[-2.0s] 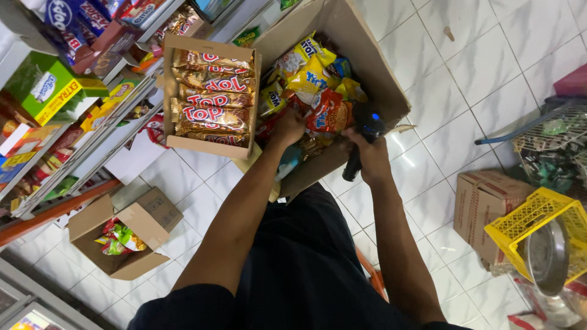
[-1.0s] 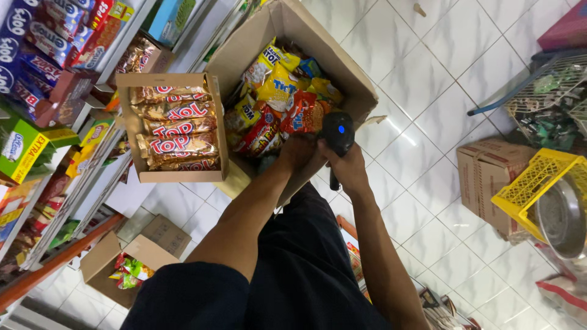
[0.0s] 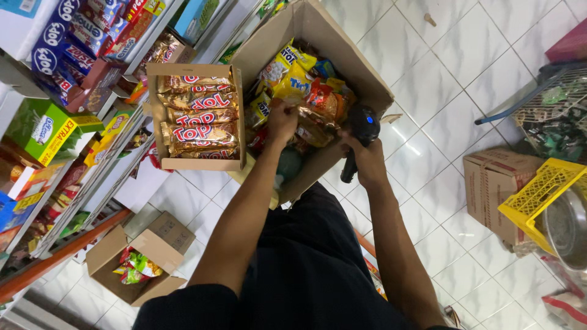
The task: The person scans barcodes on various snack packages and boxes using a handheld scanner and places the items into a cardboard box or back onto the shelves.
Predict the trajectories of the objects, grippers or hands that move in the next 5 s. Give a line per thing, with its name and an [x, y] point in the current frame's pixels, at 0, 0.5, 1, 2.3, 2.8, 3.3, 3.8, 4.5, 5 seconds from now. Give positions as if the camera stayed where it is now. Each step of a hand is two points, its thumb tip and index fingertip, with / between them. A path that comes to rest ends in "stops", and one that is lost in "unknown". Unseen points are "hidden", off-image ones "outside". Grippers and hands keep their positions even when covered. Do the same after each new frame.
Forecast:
black handheld barcode scanner: [363, 126] [357, 130] [320, 142] [212, 226] [215, 229] [237, 161] [222, 115] [354, 160] [349, 163]
gold Top wafer bar: [312, 128] [311, 138] [248, 182] [135, 241] [137, 246] [143, 202] [139, 178] hidden hidden
gold Top wafer bar: hidden hidden hidden [310, 121] [310, 121] [310, 121] [310, 121] [310, 121] [331, 112]
left hand: [298, 107]/[297, 103] [298, 133]/[298, 130] [237, 149]/[242, 155] [171, 170]/[185, 175] [173, 173]/[187, 174] [134, 155]/[148, 151] [133, 133]/[129, 124] [306, 150]/[307, 141] [317, 126]/[320, 116]
right hand: [344, 136]/[341, 134] [338, 143]/[337, 138] [296, 158]/[298, 144] [229, 247]/[214, 221] [227, 246]/[213, 219] [223, 177]/[232, 160] [212, 133]/[217, 122] [336, 162]/[338, 158] [331, 171]/[332, 164]

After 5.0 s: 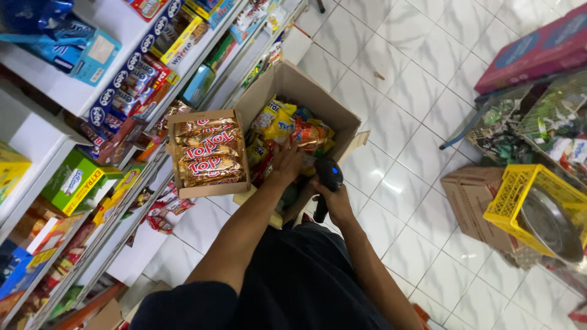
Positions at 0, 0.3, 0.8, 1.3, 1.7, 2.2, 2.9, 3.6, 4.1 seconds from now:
black handheld barcode scanner: [329, 175] [326, 166] [268, 169] [239, 186] [231, 185] [216, 183] [219, 206] [243, 163] [218, 164]
small cardboard box of gold Top bars: [209, 153] [209, 153] [209, 153] [209, 153] [209, 153] [209, 153] [209, 153] [200, 156] [164, 169]
gold Top wafer bar: [307, 144] [300, 161] [247, 166] [179, 191] [172, 199] [163, 187] [140, 181] hidden hidden
left hand: [297, 156]/[299, 149] [292, 166]/[291, 156] [255, 186]/[246, 162] [166, 194]/[180, 176] [185, 198]/[183, 184] [162, 192]/[163, 196] [158, 191]/[151, 181] [174, 178]/[159, 169] [138, 210]/[137, 205]
right hand: [315, 184]/[315, 180] [313, 172]/[313, 168] [248, 182]/[253, 167] [218, 206]/[224, 198] [209, 201]/[215, 193] [198, 201]/[203, 197] [207, 228]/[212, 222] [229, 172]/[234, 169] [201, 188]/[207, 165]

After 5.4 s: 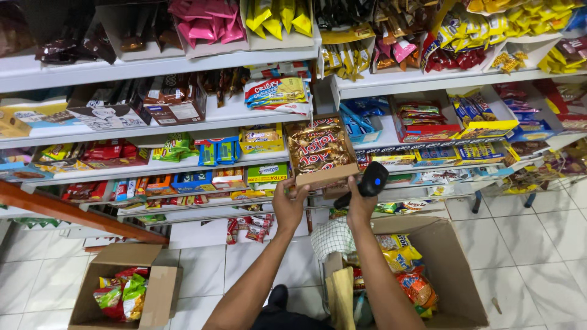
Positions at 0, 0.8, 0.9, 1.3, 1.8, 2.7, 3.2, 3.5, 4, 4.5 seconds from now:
black handheld barcode scanner: [372, 180] [361, 164] [358, 163] [382, 203] [453, 329] outside [429, 290] [395, 270] [364, 242] [378, 248]
small cardboard box of gold Top bars: [320, 149] [317, 133] [318, 131] [328, 140] stops
orange Tic Tac snack bag: [416, 289] [416, 289] [416, 289] [416, 289] [416, 289] [425, 289] [374, 279] [338, 262] [302, 225] [329, 207]
left hand: [307, 187]/[294, 181] [299, 171]/[295, 160] [301, 170]/[296, 156] [324, 204]/[327, 199] [396, 281]/[395, 279] [415, 283]/[410, 282] [349, 260]/[350, 280] [318, 241]/[322, 235] [277, 199]/[286, 207] [281, 178]/[290, 179]
right hand: [351, 179]/[359, 176] [343, 164]/[349, 157] [341, 165]/[350, 156] [367, 204]/[369, 198] [443, 324]/[439, 319] [461, 329]/[458, 327] [402, 295]/[409, 290] [366, 275]/[377, 270] [332, 245]/[347, 239] [343, 235]/[357, 236]

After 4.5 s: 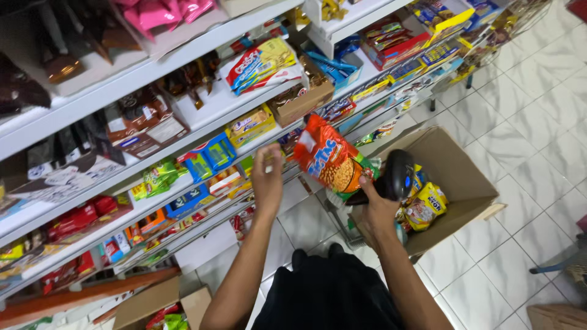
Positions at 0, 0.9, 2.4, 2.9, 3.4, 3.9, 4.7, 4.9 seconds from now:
black handheld barcode scanner: [395, 176] [435, 165] [348, 192] [322, 216] [336, 215] [356, 208] [354, 202] [351, 183]
orange Tic Tac snack bag: [334, 160] [370, 147] [312, 185] [276, 201] [300, 200] [325, 193] [325, 199] [333, 208]
left hand: [279, 152]/[286, 150] [379, 177]/[375, 148] [294, 186]/[299, 191] [254, 188]/[259, 195] [287, 186]/[289, 196] [313, 184]/[313, 192] [317, 188]/[317, 198] [328, 193]/[326, 199]
right hand: [358, 181]/[370, 175] [402, 174]/[412, 169] [333, 209]/[334, 201] [329, 234]/[323, 218] [348, 231]/[338, 215] [362, 228]/[356, 211] [354, 219]/[351, 200] [338, 200]/[343, 187]

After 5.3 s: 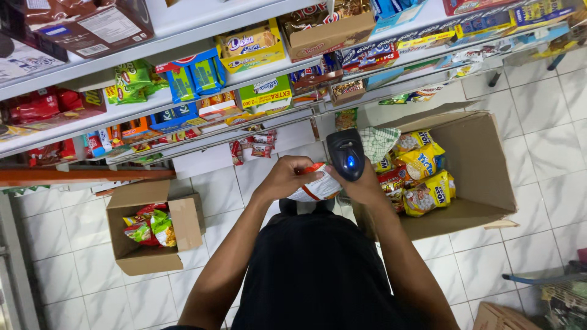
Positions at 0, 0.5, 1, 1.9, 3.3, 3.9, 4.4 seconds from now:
black handheld barcode scanner: [346, 154] [337, 192] [342, 185] [337, 158] [390, 161] [396, 155] [386, 155]
orange Tic Tac snack bag: [315, 183] [309, 164] [311, 162] [325, 127] [286, 173] [297, 172] [315, 167]
white and green checked cloth: [379, 143] [379, 143] [379, 143] [319, 163] [356, 166] [361, 152] [356, 150]
left hand: [320, 176]/[316, 178] [302, 152]/[303, 161] [303, 148]/[304, 156] [307, 147]/[313, 151] [282, 154]/[302, 158] [304, 159]/[309, 162] [296, 146]/[308, 151]
right hand: [327, 170]/[335, 163] [340, 209]/[339, 187] [343, 204]/[349, 185] [319, 171]/[330, 163] [365, 174]/[380, 154] [377, 161]/[387, 160] [367, 161]/[374, 162]

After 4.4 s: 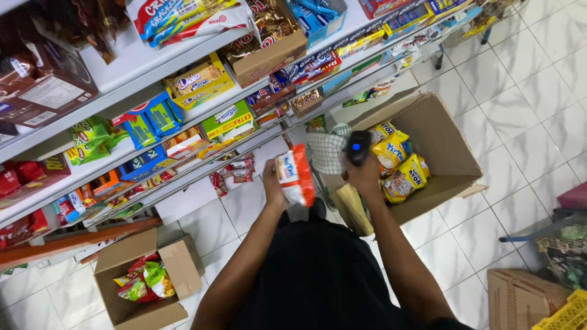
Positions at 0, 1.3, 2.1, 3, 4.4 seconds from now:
black handheld barcode scanner: [358, 148] outside hidden hidden [427, 178]
orange Tic Tac snack bag: [295, 176] outside hidden hidden hidden
white and green checked cloth: [328, 150] [364, 235] hidden hidden [341, 151]
left hand: [272, 160]/[284, 163] outside unknown
right hand: [342, 158]/[349, 157] outside unknown

